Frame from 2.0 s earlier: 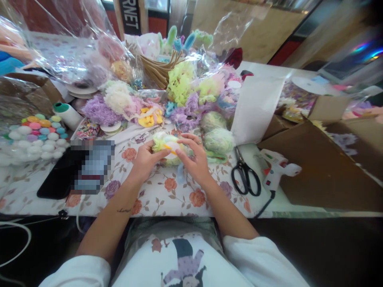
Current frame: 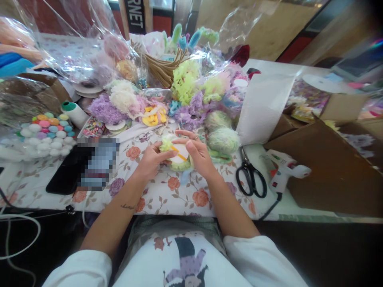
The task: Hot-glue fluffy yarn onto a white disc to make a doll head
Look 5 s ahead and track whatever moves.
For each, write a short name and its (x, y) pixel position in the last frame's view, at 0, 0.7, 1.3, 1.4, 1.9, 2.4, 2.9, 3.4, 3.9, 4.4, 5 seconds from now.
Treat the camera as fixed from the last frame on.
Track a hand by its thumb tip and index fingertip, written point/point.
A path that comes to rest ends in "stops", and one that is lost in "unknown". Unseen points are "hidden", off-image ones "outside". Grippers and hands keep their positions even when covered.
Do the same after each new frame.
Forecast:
white disc with fluffy pastel yarn: (178, 154) (179, 153) (173, 144) (174, 142) (185, 140) (186, 140) (184, 140) stops
left hand: (178, 152)/(174, 146) (178, 153)/(175, 146) (172, 145)/(168, 138) (173, 147)/(168, 137) (175, 148)/(160, 123) (187, 160)/(193, 141) (189, 167)/(205, 157) (187, 160)/(182, 134) (188, 161)/(190, 141) (187, 163)/(194, 144) (183, 165)/(193, 154)
right hand: (188, 142)/(173, 143) (198, 140)/(180, 143) (194, 145)/(193, 135) (185, 153)/(192, 131) (188, 150)/(193, 143) (189, 150)/(192, 145) (193, 152)/(189, 147) (187, 149)/(192, 146) stops

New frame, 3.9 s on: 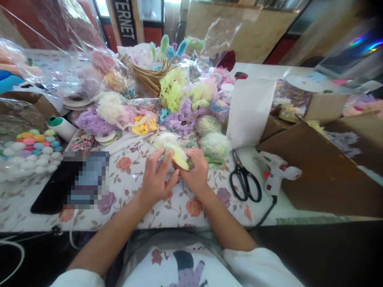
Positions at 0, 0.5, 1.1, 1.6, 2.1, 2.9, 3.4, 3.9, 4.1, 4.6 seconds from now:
white disc with fluffy pastel yarn: (172, 151) (171, 151) (172, 151) (171, 160) (173, 162) (168, 154) (168, 154) (174, 162) (173, 162) (172, 171)
left hand: (176, 170)/(175, 150) (175, 172)/(178, 154) (171, 175)/(178, 165) (172, 172)/(168, 147) (173, 168)/(172, 155) (165, 159)/(162, 148) (168, 162)/(161, 146) (175, 176)/(169, 158) (175, 178)/(170, 158) (176, 178)/(180, 165)
right hand: (175, 160)/(179, 155) (175, 161)/(177, 156) (177, 160)/(180, 155) (176, 170)/(177, 160) (175, 168)/(175, 155) (172, 166)/(163, 159) (161, 199)/(150, 193) (184, 168)/(173, 167) stops

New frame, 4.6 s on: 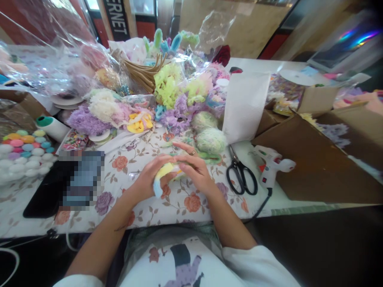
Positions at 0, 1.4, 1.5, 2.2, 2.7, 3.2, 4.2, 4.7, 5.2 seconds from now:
white disc with fluffy pastel yarn: (169, 168) (169, 155) (168, 154) (164, 149) stops
white hot glue gun: (272, 161) (272, 161) (271, 160) (200, 179) (194, 176) (197, 175) (198, 174) (197, 174) (200, 175)
left hand: (174, 175)/(176, 162) (166, 163)/(160, 153) (165, 162)/(158, 152) (162, 160)/(156, 151) stops
right hand: (180, 163)/(171, 161) (256, 168)/(266, 173) (257, 168)/(268, 176) (188, 189)/(185, 189) (183, 186)/(184, 194) (185, 184)/(187, 194) stops

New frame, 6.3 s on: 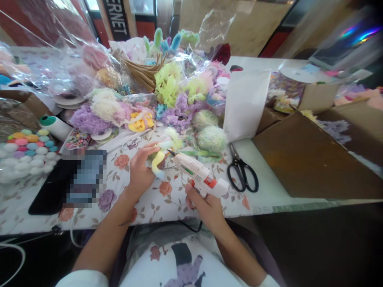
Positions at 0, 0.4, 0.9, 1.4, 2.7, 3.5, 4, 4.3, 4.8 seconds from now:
right hand: (187, 183)/(188, 195) (187, 184)/(189, 195) (187, 185)/(190, 197) (187, 185)/(189, 196) (188, 184)/(190, 194) (187, 183)/(188, 193) (189, 182)/(191, 192) (189, 182)/(190, 190) (187, 183)/(187, 186)

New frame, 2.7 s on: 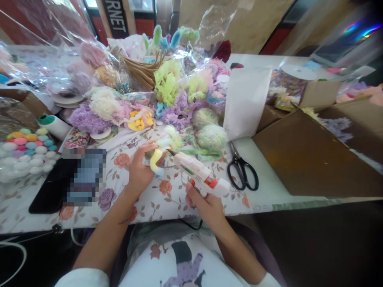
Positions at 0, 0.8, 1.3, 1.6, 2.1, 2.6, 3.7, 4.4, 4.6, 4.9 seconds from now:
white hot glue gun: (200, 171) (199, 171) (202, 170) (201, 171) (199, 172) (198, 171) (199, 171) (198, 172) (197, 172) (217, 169)
left hand: (163, 156)/(158, 147) (164, 156)/(158, 148) (163, 156)/(156, 147) (163, 156)/(155, 147) (163, 155)/(154, 145) (164, 155)/(156, 146) (163, 156)/(156, 146) (162, 155)/(155, 146) (162, 155)/(155, 146) (159, 151)/(148, 142)
right hand: (188, 182)/(190, 193) (187, 181)/(188, 192) (189, 180)/(191, 191) (188, 181)/(190, 189) (187, 181)/(187, 185) (187, 180)/(188, 186) (187, 180)/(188, 186) (186, 182)/(188, 187) (186, 182)/(187, 186) (201, 176)/(199, 174)

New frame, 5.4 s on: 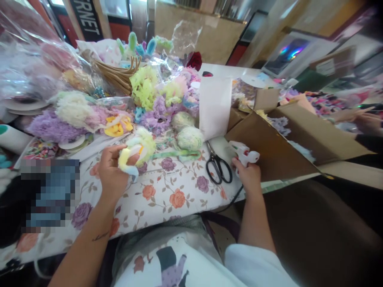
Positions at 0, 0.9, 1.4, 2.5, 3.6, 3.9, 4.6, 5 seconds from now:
white disc with fluffy pastel yarn: (139, 148) (146, 154) (152, 158) (154, 157) (153, 156) (142, 150) (146, 153) (152, 155)
left hand: (140, 156)/(126, 146) (147, 162)/(131, 144) (152, 167)/(146, 147) (153, 167)/(154, 150) (153, 163)/(151, 148) (144, 158)/(143, 144) (147, 162)/(149, 147) (152, 166)/(156, 151)
right hand: (234, 157)/(236, 161) (157, 160)/(161, 134) (155, 163)/(157, 143) (156, 163)/(158, 143) (154, 160)/(158, 139) (148, 172)/(150, 164) (153, 165)/(151, 160) (163, 159)/(155, 154)

